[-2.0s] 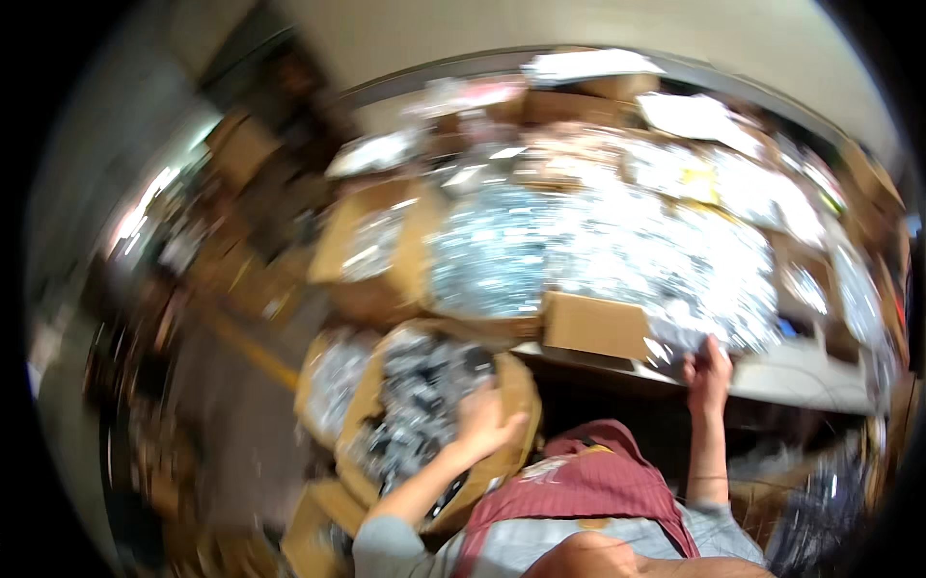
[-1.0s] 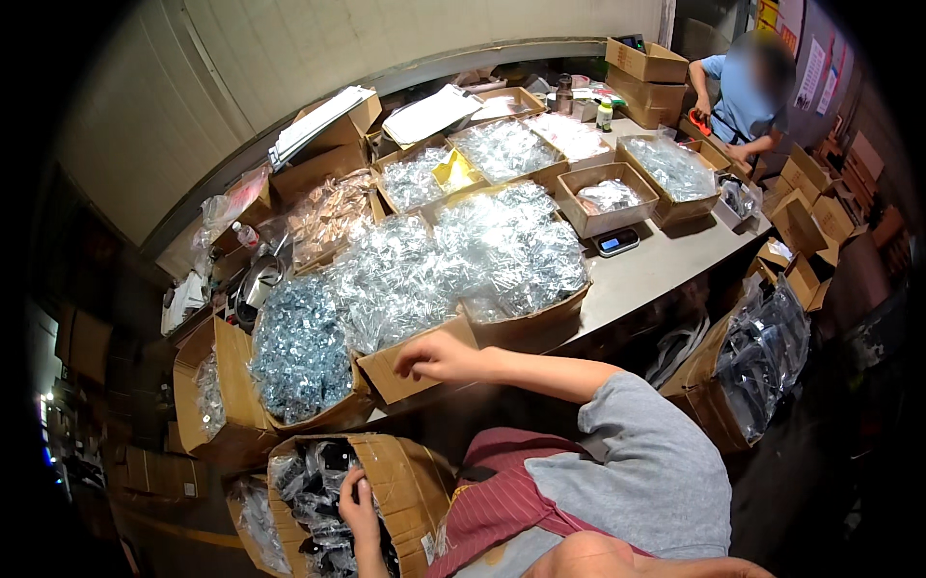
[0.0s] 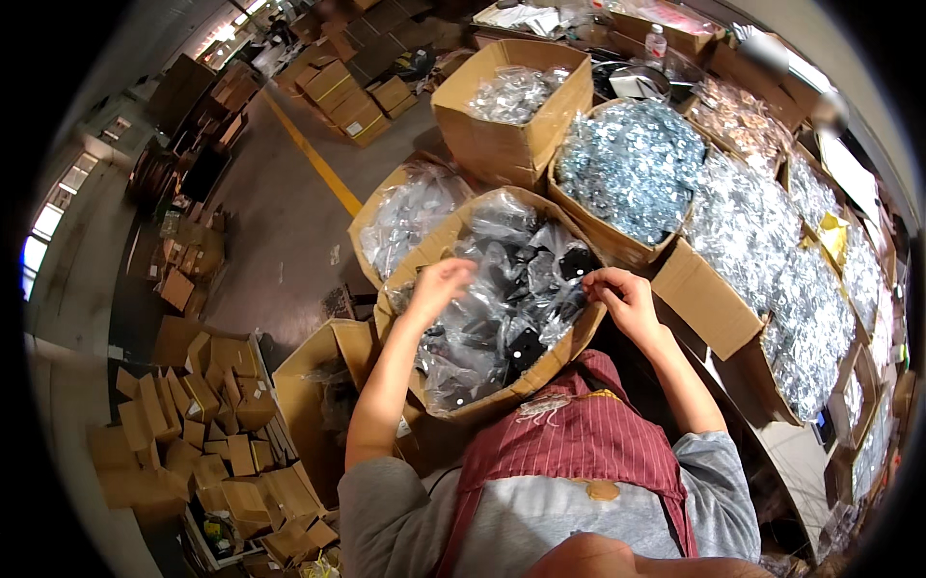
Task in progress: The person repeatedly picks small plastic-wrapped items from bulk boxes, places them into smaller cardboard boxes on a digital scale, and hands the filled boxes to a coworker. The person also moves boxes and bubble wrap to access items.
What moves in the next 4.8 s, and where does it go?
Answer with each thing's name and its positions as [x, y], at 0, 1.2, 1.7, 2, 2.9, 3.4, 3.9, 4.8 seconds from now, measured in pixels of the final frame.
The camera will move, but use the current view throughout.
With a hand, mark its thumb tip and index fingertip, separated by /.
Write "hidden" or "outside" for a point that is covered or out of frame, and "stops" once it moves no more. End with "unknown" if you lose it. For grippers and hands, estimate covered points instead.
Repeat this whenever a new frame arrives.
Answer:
bunch of plastic-wrapped black metal parts: hidden [492, 266] [476, 227] [487, 257] [510, 223] [482, 244] [497, 236] [490, 275]
left hand: [466, 272]/[475, 266] [462, 261]/[456, 259] [431, 277]/[429, 271] [452, 260]/[450, 252] [409, 281]/[407, 273] [449, 271]/[454, 269] [401, 301]/[399, 296] [464, 279]/[474, 267]
right hand: [600, 290]/[589, 282] [499, 275]/[500, 262] [487, 258]/[481, 250] [463, 300]/[454, 269] [499, 224]/[495, 229] [470, 270]/[465, 248] [488, 242]/[485, 240] [492, 288]/[488, 257]

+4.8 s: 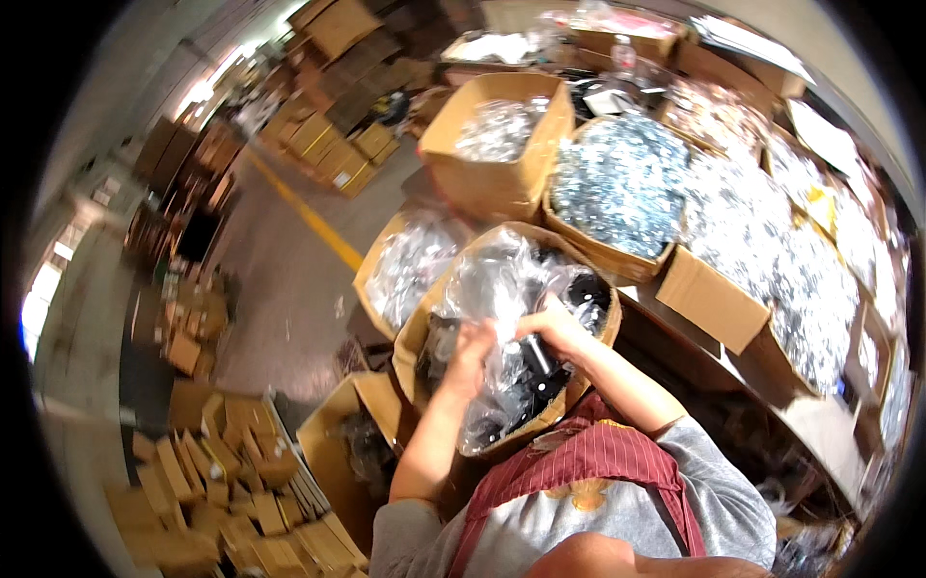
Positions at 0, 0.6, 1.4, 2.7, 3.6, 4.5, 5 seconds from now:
small open cardboard box: [867, 354] [867, 354] [867, 354] [899, 385] hidden hidden hidden
bunch of plastic-wrapped black metal parts: [506, 315] [714, 372] [865, 377] [850, 271] hidden hidden hidden
clear bags of small hardware: hidden [868, 358] [868, 358] [896, 390] hidden hidden hidden
left hand: [482, 322]/[489, 308] [717, 368]/[726, 379] [866, 352]/[876, 363] [838, 249]/[846, 247] unknown
right hand: [511, 328]/[502, 297] [723, 353]/[729, 323] [868, 421]/[880, 409] [893, 431]/[889, 422] unknown

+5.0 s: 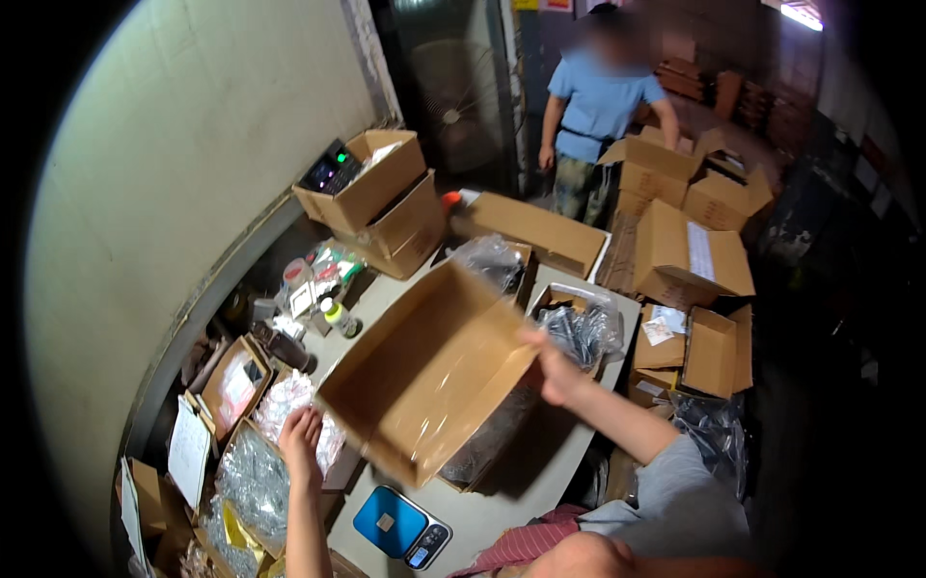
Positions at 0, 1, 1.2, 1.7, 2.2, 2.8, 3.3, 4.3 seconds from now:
small open cardboard box: [431, 370] [379, 546] [382, 540] [381, 525] [390, 505] [391, 502] [391, 502] [378, 488]
left hand: [304, 415]/[308, 407] outside/[341, 570] outside/[356, 569] [369, 559]/[358, 541] [373, 548]/[345, 530] [381, 550]/[352, 533] [378, 546]/[350, 534] [358, 521]/[338, 501]
right hand: [526, 330]/[504, 331] [435, 523]/[435, 507] [434, 517]/[435, 502] [415, 516]/[425, 487] [446, 495]/[441, 480] [450, 490]/[445, 477] [447, 490]/[441, 478] [436, 490]/[437, 473]

